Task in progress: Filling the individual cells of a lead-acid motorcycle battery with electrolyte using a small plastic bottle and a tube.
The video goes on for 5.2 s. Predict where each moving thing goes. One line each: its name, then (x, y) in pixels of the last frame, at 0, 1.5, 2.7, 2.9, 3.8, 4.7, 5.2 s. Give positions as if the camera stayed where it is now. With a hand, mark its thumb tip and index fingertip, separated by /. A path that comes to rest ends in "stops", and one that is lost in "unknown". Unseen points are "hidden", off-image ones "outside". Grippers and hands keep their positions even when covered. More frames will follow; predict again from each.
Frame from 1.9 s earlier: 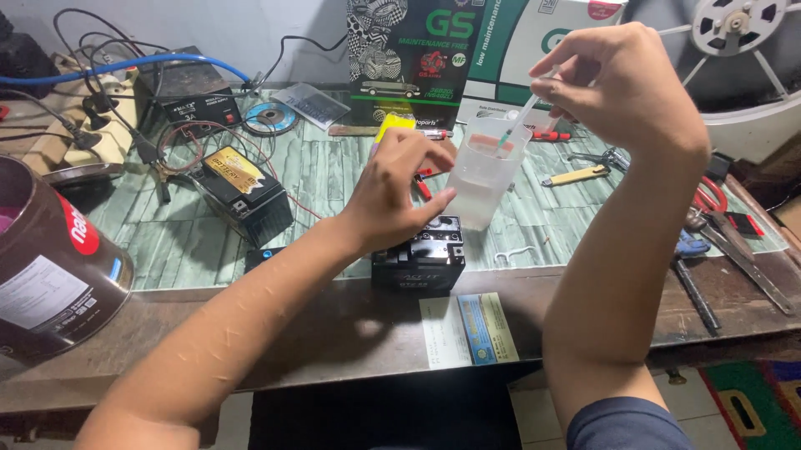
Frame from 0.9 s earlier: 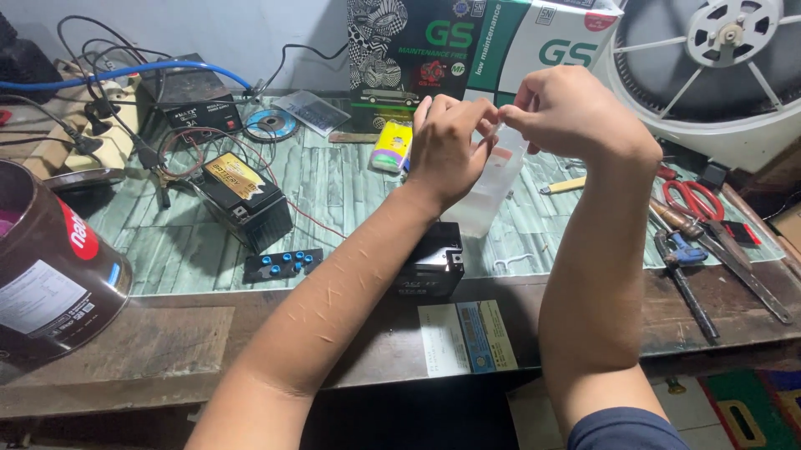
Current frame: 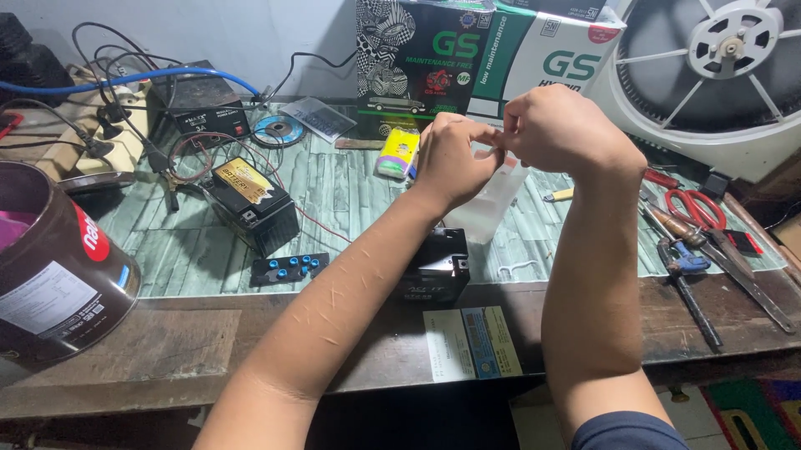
thin white plastic syringe with green tip: (498, 150) (505, 155) (509, 146) (509, 143) (508, 142) (506, 143) (508, 122)
left hand: (502, 149)/(503, 142) (511, 158)/(511, 158) (508, 150)/(516, 143) (510, 150)/(514, 143) (506, 153)/(518, 155) (513, 151)/(506, 147) (515, 126)/(510, 124)
right hand: (489, 140)/(518, 150) (521, 143)/(540, 146) (521, 126)/(541, 132) (525, 126)/(539, 133) (530, 101)/(550, 103) (525, 94)/(545, 107) (509, 99)/(549, 99)

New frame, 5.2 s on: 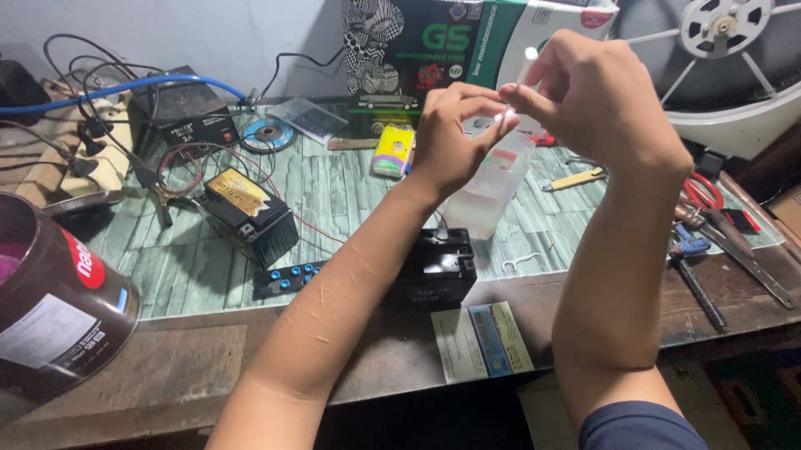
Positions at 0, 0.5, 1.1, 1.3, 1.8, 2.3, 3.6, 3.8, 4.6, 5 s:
thin white plastic syringe with green tip: (507, 115) (472, 73) (443, 141) (445, 145) (434, 159) (418, 186) (427, 182) (426, 192) (434, 214) (477, 152)
left hand: (515, 119)/(509, 117) (488, 76)/(481, 77) (455, 159)/(436, 172) (450, 150)/(440, 133) (310, 70)/(306, 106) (365, 139)/(379, 134) (421, 186)/(414, 156) (424, 199)/(413, 160) (431, 216)/(420, 141) (450, 180)/(431, 117)
right hand: (508, 92)/(549, 90) (493, 119)/(532, 109) (427, 200)/(438, 199) (425, 206)/(428, 198) (415, 216)/(431, 217) (444, 97)/(420, 218) (417, 110)/(404, 201) (415, 125)/(404, 195) (420, 189)/(434, 212) (473, 112)/(498, 147)

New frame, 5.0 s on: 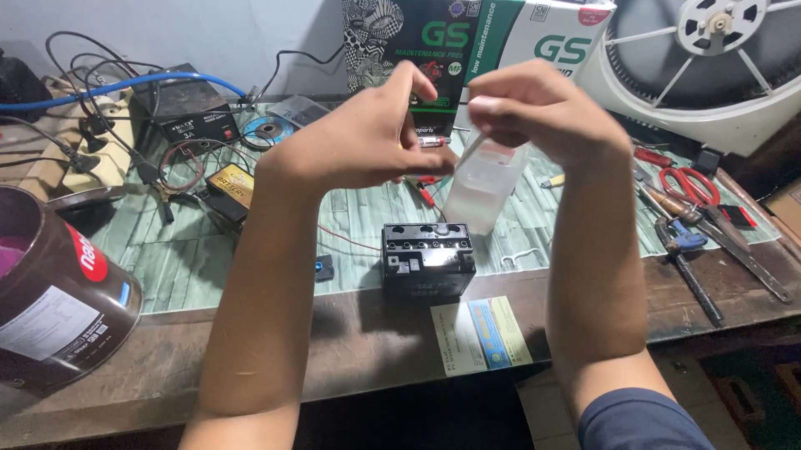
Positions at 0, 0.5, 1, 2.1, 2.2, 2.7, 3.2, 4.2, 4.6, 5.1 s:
thin white plastic syringe with green tip: (476, 144) (518, 128) (524, 126) (495, 129) (493, 127) (489, 140) (498, 124) (502, 113) (495, 110) (571, 38)
left hand: (450, 172)/(431, 110) (493, 114)/(465, 86) (536, 142)/(513, 113) (507, 119)/(503, 112) (503, 121)/(500, 115) (498, 122)/(491, 127) (499, 130)/(495, 131) (514, 126)/(488, 125) (512, 119)/(487, 119) (496, 95)/(456, 89)
right hand: (471, 104)/(496, 139) (516, 102)/(530, 125) (525, 108)/(527, 114) (499, 105)/(503, 112) (485, 103)/(503, 111) (513, 107)/(510, 94) (516, 88)/(528, 70) (510, 57)/(548, 22) (483, 95)/(512, 90) (561, 19)/(552, 47)

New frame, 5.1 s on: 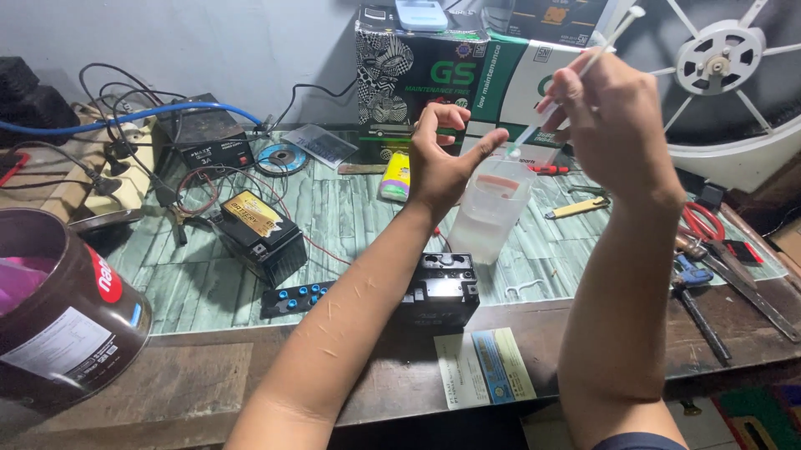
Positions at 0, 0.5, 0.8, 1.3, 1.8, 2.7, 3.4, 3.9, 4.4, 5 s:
thin white plastic syringe with green tip: (569, 85) (441, 162) (431, 174) (426, 209) (405, 208) (422, 205) (429, 228) (428, 208) (425, 203) (429, 216)
right hand: (560, 68)/(552, 92) (425, 156)/(441, 175) (415, 172)/(431, 187) (413, 223)/(425, 233) (423, 223)/(432, 216) (456, 211)/(462, 204) (433, 212)/(435, 193) (422, 197)/(438, 185) (427, 223)/(434, 209) (462, 206)/(462, 212)

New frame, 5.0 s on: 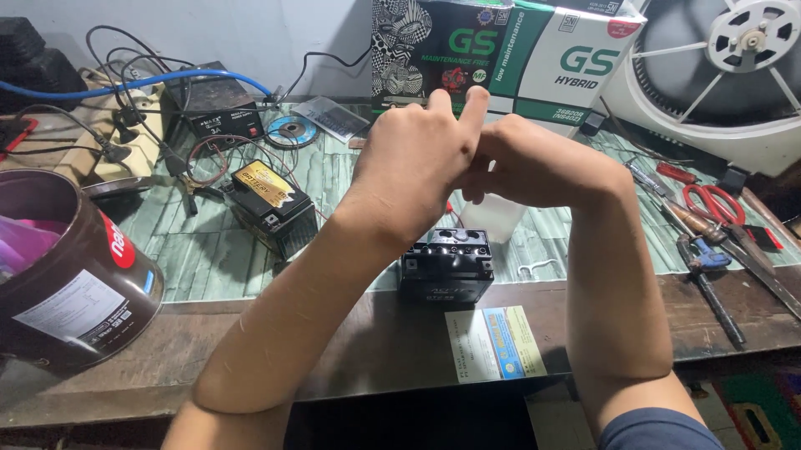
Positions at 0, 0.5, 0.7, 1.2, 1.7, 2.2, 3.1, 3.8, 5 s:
thin white plastic syringe with green tip: (446, 194) (442, 200) (444, 203) (440, 208) hidden hidden (498, 138) (548, 131) (514, 133)
left hand: (435, 193)/(475, 90) (429, 169)/(449, 105) (435, 191)/(457, 107) (423, 168)/(446, 132) (434, 179)/(437, 166) (438, 166)/(449, 176) (488, 113)/(492, 105) (581, 141)/(545, 110) (526, 129)/(512, 132)
right hand: (483, 184)/(482, 189) (443, 190)/(485, 22) (438, 180)/(445, 53) (451, 176)/(438, 105) (468, 172)/(470, 150) (452, 172)/(474, 166) (489, 125)/(491, 104) (543, 115)/(565, 115) (513, 119)/(529, 132)

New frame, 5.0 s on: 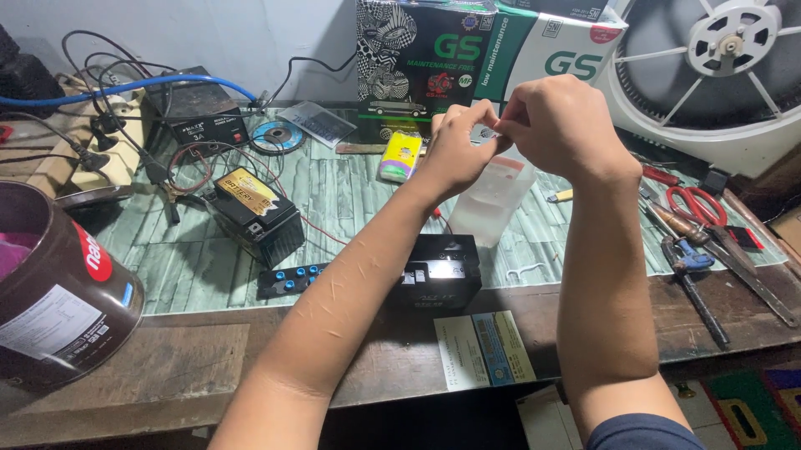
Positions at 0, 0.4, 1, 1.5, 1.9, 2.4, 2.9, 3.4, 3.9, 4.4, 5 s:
thin white plastic syringe with green tip: (498, 138) (497, 141) (507, 140) (508, 144) (512, 145) (517, 138) (516, 129) (517, 131) (522, 133) (503, 115) (486, 89)
left hand: (509, 133)/(496, 136) (512, 137)/(495, 143) (516, 144)/(505, 145) (514, 150)/(506, 150) (515, 155)/(507, 152) (524, 146)/(513, 144) (521, 140)/(513, 134) (524, 136)/(514, 125) (532, 139)/(513, 129) (517, 117)/(503, 107) (515, 92)/(482, 92)
right hand: (496, 124)/(512, 136) (502, 125)/(511, 129) (513, 117)/(539, 78) (517, 103)/(562, 54) (521, 93)/(570, 43) (518, 91)/(560, 57) (510, 84)/(547, 81) (544, 47)/(533, 104) (571, 27)/(517, 108) (608, 18)/(534, 95) (478, 140)/(507, 102)

